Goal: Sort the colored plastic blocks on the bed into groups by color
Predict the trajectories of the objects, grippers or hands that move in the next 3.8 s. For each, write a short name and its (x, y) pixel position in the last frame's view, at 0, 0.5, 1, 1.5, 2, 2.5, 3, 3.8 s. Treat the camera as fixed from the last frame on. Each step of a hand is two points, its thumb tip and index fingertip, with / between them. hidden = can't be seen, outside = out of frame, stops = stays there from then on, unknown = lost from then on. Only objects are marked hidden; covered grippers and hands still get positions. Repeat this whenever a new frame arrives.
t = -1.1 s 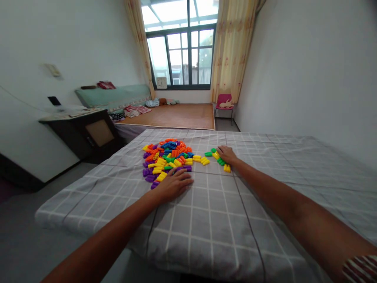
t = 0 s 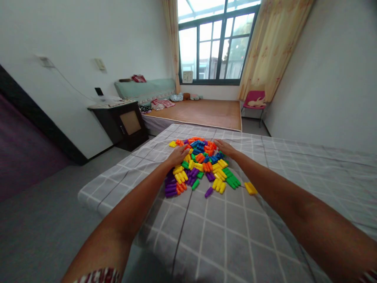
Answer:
pile of colored plastic blocks: (199, 164) (219, 178) (206, 177) (238, 180) (218, 181) (250, 189) (252, 196) (252, 196)
left hand: (189, 148)/(191, 148) (224, 156)/(229, 154) (190, 146)/(187, 141) (240, 170)/(243, 159) (169, 204)/(172, 169) (218, 192)/(219, 167) (178, 170)/(177, 159) (156, 165)/(154, 157)
right hand: (214, 142)/(211, 142) (232, 150)/(231, 154) (192, 136)/(194, 138) (232, 157)/(235, 161) unknown

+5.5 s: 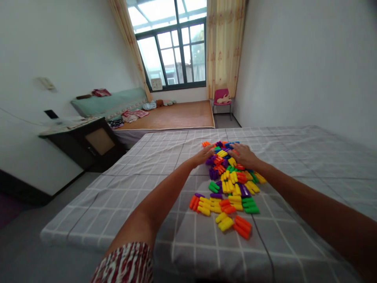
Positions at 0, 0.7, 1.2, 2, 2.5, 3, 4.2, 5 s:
pile of colored plastic blocks: (228, 177) (245, 166) (235, 164) (236, 167) (236, 169) (239, 168) (227, 164) (217, 162)
left hand: (214, 150)/(217, 148) (198, 163)/(199, 162) (200, 161)/(200, 159) (240, 173)/(242, 161) (220, 162)/(221, 156) (277, 228)/(284, 223) (278, 223)/(291, 220) (206, 166)/(207, 165)
right hand: (229, 153)/(226, 148) (230, 201)/(219, 191) (246, 163)/(240, 153) (246, 178)/(240, 166) (253, 166)/(249, 160) (268, 159)/(262, 155) (250, 158)/(242, 156) (228, 150)/(223, 149)

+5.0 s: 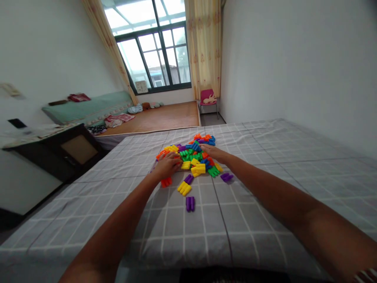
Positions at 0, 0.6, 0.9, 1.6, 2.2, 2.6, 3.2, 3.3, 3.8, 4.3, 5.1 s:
orange plastic block: hidden (208, 162) (209, 158) (227, 148) (241, 140) (240, 146) stops
left hand: (180, 164)/(182, 162) (208, 166)/(209, 163) (204, 164)/(205, 164) (202, 164)/(204, 159) (201, 164)/(204, 159) (200, 164)/(203, 159) (198, 162)/(201, 158) (197, 161)/(199, 157) (173, 153)/(173, 149) (191, 166)/(195, 156) (180, 153)/(182, 153)
right hand: (201, 147)/(198, 146) (209, 158)/(205, 154) (211, 160)/(209, 155) unknown

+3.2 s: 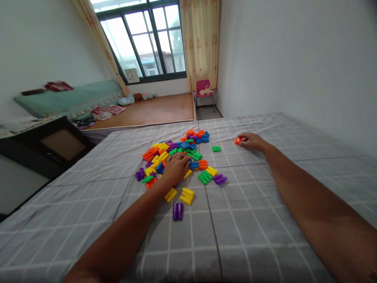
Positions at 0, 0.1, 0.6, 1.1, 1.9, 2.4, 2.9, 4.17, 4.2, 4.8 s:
orange plastic block: hidden hidden hidden hidden hidden hidden (193, 157) hidden hidden (244, 143)
left hand: (189, 162)/(193, 158) (187, 161)/(191, 156) (162, 152)/(162, 147) (181, 167)/(186, 156) (168, 153)/(171, 152) (177, 167)/(178, 160) (188, 162)/(193, 160) (183, 159)/(187, 155) (182, 159)/(186, 155) (178, 160)/(182, 156)
right hand: (239, 144)/(236, 138) (236, 143)/(234, 136) (202, 174)/(199, 174) (200, 170)/(197, 167) (200, 159)/(197, 160) (200, 162)/(196, 163) (199, 154)/(192, 152) unknown

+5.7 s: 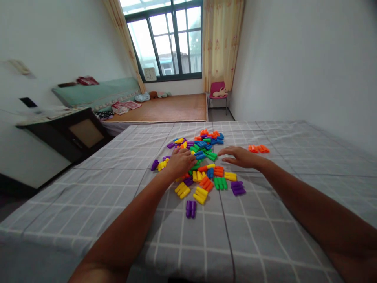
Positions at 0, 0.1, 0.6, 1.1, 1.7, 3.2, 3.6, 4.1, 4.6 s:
orange plastic block: hidden hidden hidden hidden hidden hidden (197, 138) (228, 148) (238, 154)
right hand: (223, 160)/(217, 157) (221, 158)/(216, 156) (201, 149)/(199, 145) (226, 163)/(219, 157) (232, 151)/(228, 147) (214, 155)/(210, 155) (196, 139)/(196, 135) (229, 148)/(228, 145) (240, 157)/(234, 151)

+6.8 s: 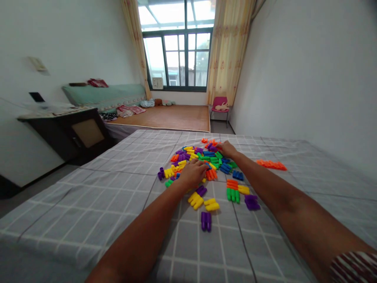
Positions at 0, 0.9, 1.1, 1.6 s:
orange plastic block: (216, 145) (246, 168) (250, 160) (283, 158)
right hand: (217, 151)/(213, 149) (248, 173)/(241, 164) (253, 164)/(247, 157) (285, 163)/(278, 156)

